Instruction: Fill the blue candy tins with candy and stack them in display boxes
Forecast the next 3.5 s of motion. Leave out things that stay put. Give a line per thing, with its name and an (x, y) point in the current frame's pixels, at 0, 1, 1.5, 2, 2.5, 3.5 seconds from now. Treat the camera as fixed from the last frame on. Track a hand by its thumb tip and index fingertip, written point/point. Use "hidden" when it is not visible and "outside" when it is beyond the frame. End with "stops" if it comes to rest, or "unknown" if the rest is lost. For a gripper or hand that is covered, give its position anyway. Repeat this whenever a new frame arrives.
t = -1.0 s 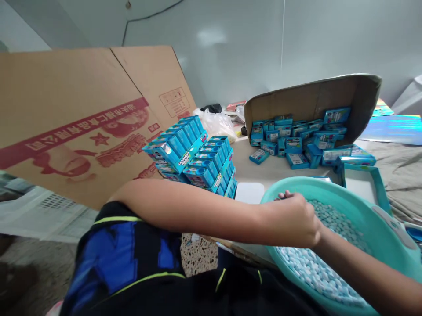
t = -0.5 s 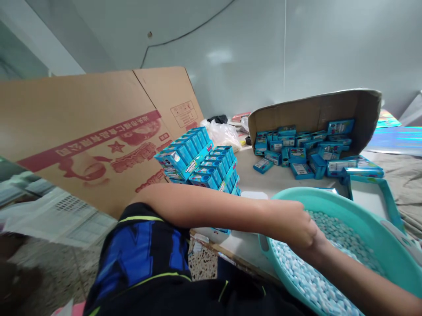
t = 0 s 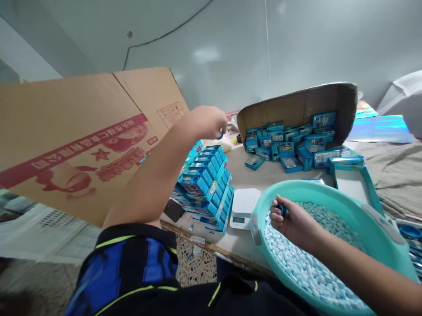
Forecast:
small blue candy tin: (282, 210) (279, 218) (275, 220) (275, 216) (274, 215) (272, 264)
right hand: (275, 198)/(276, 204) (269, 204)/(271, 214) (266, 207)/(268, 216) (263, 203)/(267, 214) (262, 201)/(267, 213) (258, 263)/(262, 274)

